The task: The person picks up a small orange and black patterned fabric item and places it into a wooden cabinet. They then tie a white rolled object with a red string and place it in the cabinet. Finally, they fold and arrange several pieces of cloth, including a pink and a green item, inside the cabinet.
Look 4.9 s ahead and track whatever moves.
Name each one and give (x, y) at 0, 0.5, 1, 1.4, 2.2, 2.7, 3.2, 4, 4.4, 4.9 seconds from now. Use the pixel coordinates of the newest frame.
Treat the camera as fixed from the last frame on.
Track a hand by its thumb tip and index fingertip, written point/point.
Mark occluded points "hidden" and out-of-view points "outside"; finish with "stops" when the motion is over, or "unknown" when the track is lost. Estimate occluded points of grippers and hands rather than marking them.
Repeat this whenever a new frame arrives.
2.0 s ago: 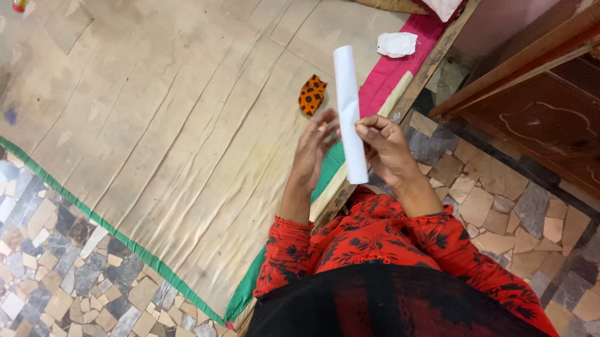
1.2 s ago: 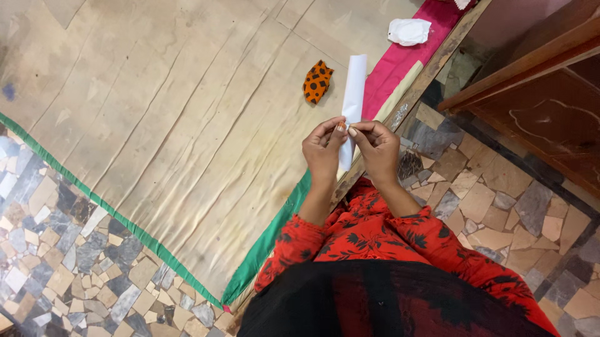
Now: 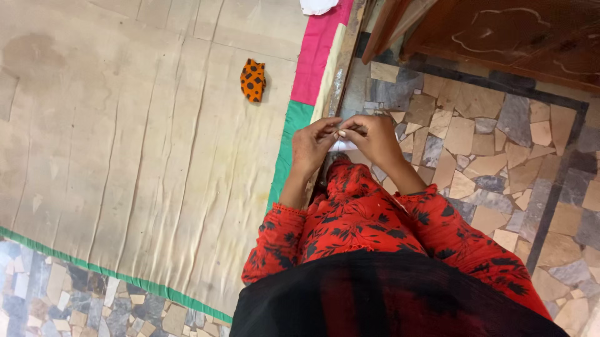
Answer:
white paper roll: (345, 145) (355, 145) (377, 143) (399, 147) (419, 172) (425, 180) (443, 180) (438, 190) (454, 188) (451, 191)
red string: (337, 133) (348, 132) (375, 128) (394, 131) (414, 150) (427, 161) (446, 167) (439, 182) (455, 182) (450, 187)
left hand: (337, 135)/(337, 118) (349, 137)/(350, 109) (370, 132)/(365, 117) (386, 131)/(379, 110) (407, 149)/(400, 139) (420, 159)/(411, 147) (429, 167)/(418, 171) (418, 174)/(407, 160) (437, 178)/(426, 169) (430, 175)/(418, 164)
right hand: (342, 133)/(342, 128) (353, 132)/(353, 126) (381, 138)/(380, 130) (402, 140)/(407, 136) (418, 154)/(423, 144) (434, 168)/(437, 157) (453, 170)/(462, 165) (450, 186)/(459, 185) (460, 192)/(466, 187) (458, 194)/(469, 192)

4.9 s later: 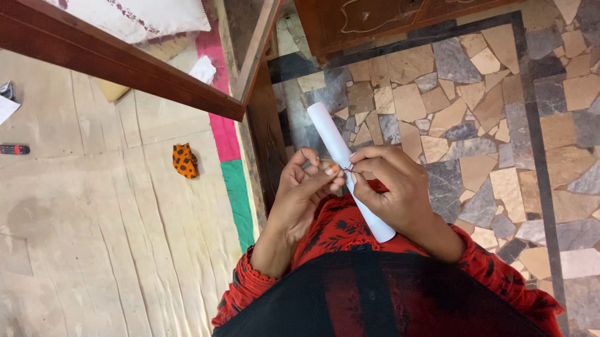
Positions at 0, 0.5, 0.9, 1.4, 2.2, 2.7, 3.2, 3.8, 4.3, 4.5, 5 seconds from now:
red string: (348, 169) (355, 167) (362, 163) (356, 170) (349, 169) (351, 175) (353, 173) (352, 174) (346, 180) (348, 180) (352, 176)
left hand: (330, 167)/(317, 164) (345, 175)/(337, 180) (356, 183)/(353, 177) (342, 171)/(327, 172) (329, 173)/(309, 175) (328, 174)/(309, 175) (326, 175)/(307, 177) (327, 177)/(304, 180) (322, 180)/(302, 183) (328, 182)/(307, 192) (356, 190)/(336, 204)
right hand: (354, 173)/(358, 167) (363, 171)/(360, 166) (369, 169)/(368, 165) (366, 169)/(367, 166) (362, 170)/(364, 163) (367, 180)/(370, 169) (377, 170)/(379, 165) (375, 173)/(380, 168) (352, 189)/(363, 185) (355, 193)/(359, 190) (369, 187)/(372, 181)

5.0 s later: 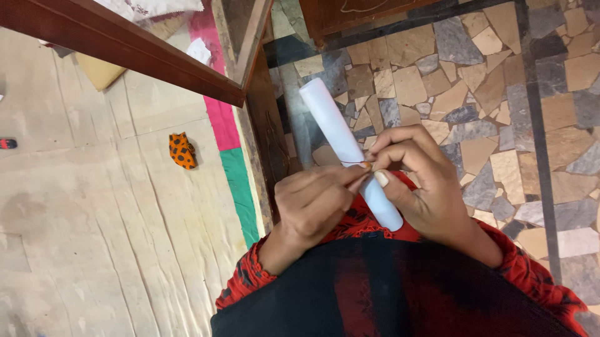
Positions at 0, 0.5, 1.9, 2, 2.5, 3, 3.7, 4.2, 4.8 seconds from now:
white paper roll: (352, 157) (365, 155) (368, 167) (365, 167) (366, 170) (367, 175) (370, 178) (378, 181) (400, 186)
red string: (357, 163) (365, 160) (375, 176) (374, 178) (375, 176) (371, 185) (369, 181) (381, 178) (401, 182)
left hand: (363, 178)/(341, 194) (352, 172)/(325, 180) (375, 182)/(337, 207) (375, 181)/(342, 212) (372, 178)/(351, 203) (360, 189)/(326, 187) (356, 177)/(319, 167) (366, 179)/(328, 169) (393, 187)/(361, 192)
right hand: (376, 175)/(379, 167) (373, 175)/(373, 156) (381, 183)/(383, 171) (382, 186)/(382, 175) (377, 187)/(382, 173) (376, 185)/(377, 176) (376, 182)/(377, 171) (385, 185)/(393, 174) (423, 182)/(426, 173)

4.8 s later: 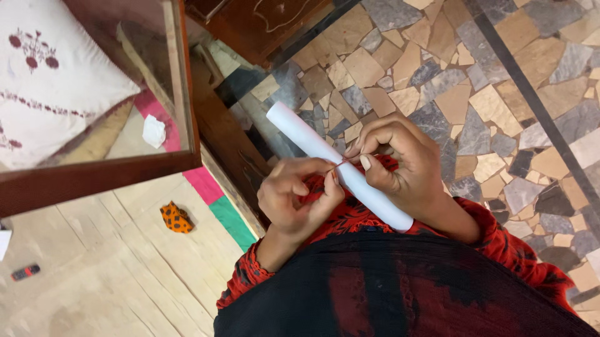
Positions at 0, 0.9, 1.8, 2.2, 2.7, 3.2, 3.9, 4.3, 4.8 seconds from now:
white paper roll: (341, 167) (446, 67) outside outside outside outside outside outside outside
red string: (341, 163) outside outside outside outside outside outside hidden hidden
left hand: (338, 169)/(302, 184) (515, 15)/outside outside outside outside outside outside outside outside
right hand: (360, 156)/(366, 146) (543, 16)/outside outside outside outside outside outside outside outside

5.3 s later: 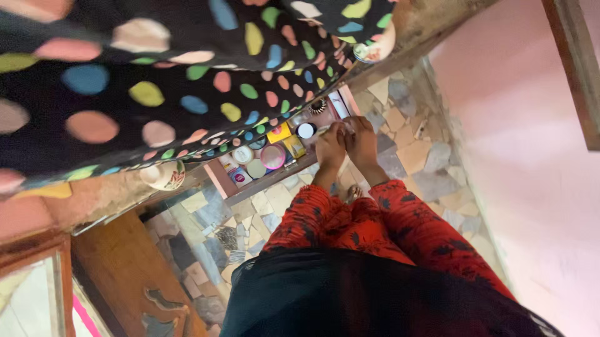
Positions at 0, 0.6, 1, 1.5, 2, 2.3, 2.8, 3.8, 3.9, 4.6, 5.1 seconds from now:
white paper roll: (339, 106) (352, 101) stops
wooden clothes drawer: (407, 59) (407, 59) (407, 59) (407, 59) (419, 45) (422, 43) (428, 44) (434, 51) (433, 50) (446, 40) (450, 48)
left hand: (340, 132)/(343, 126) (368, 130)/(370, 119) (426, 74)/(426, 72) (428, 36)/(410, 45) (420, 36)/(412, 46) (423, 32)/(414, 50) (424, 43)/(422, 56) (428, 52)/(429, 58) (428, 52)/(429, 57) (434, 56)/(434, 59) (434, 68)/(427, 73)
right hand: (348, 132)/(345, 121) (377, 119)/(378, 112) (436, 64)/(428, 67) (464, 19)/(457, 20) (459, 18)/(449, 23) (459, 11)/(447, 24) (461, 14)/(451, 26) (462, 35)/(453, 46) (459, 39)/(455, 48) (467, 36)/(463, 47) (467, 47)/(459, 54)

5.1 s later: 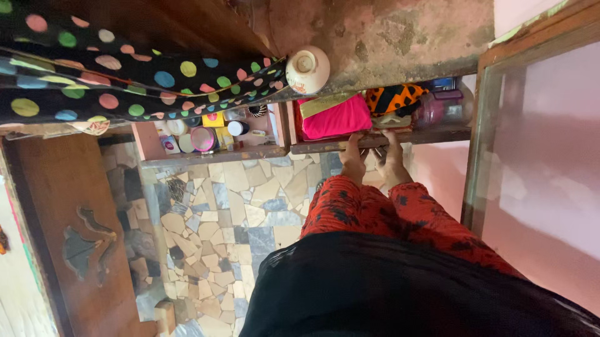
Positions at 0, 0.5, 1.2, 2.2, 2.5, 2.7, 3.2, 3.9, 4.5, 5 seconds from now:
left hand: (358, 134)/(354, 135) (357, 137)/(354, 137) (367, 132)/(357, 118) (372, 143)/(355, 108) (374, 138)/(358, 109) (373, 137)/(357, 110) (382, 158)/(363, 114) (375, 164)/(366, 119) (279, 160)/(272, 143) (179, 183)/(151, 170)
right hand: (388, 131)/(383, 133) (382, 131)/(384, 134) (378, 134)/(383, 134) (382, 136)/(383, 135) (385, 137)/(387, 136) (388, 141)/(391, 142) (379, 146)/(403, 121) (368, 143)/(384, 111) (287, 156)/(284, 135) (198, 177)/(191, 149)

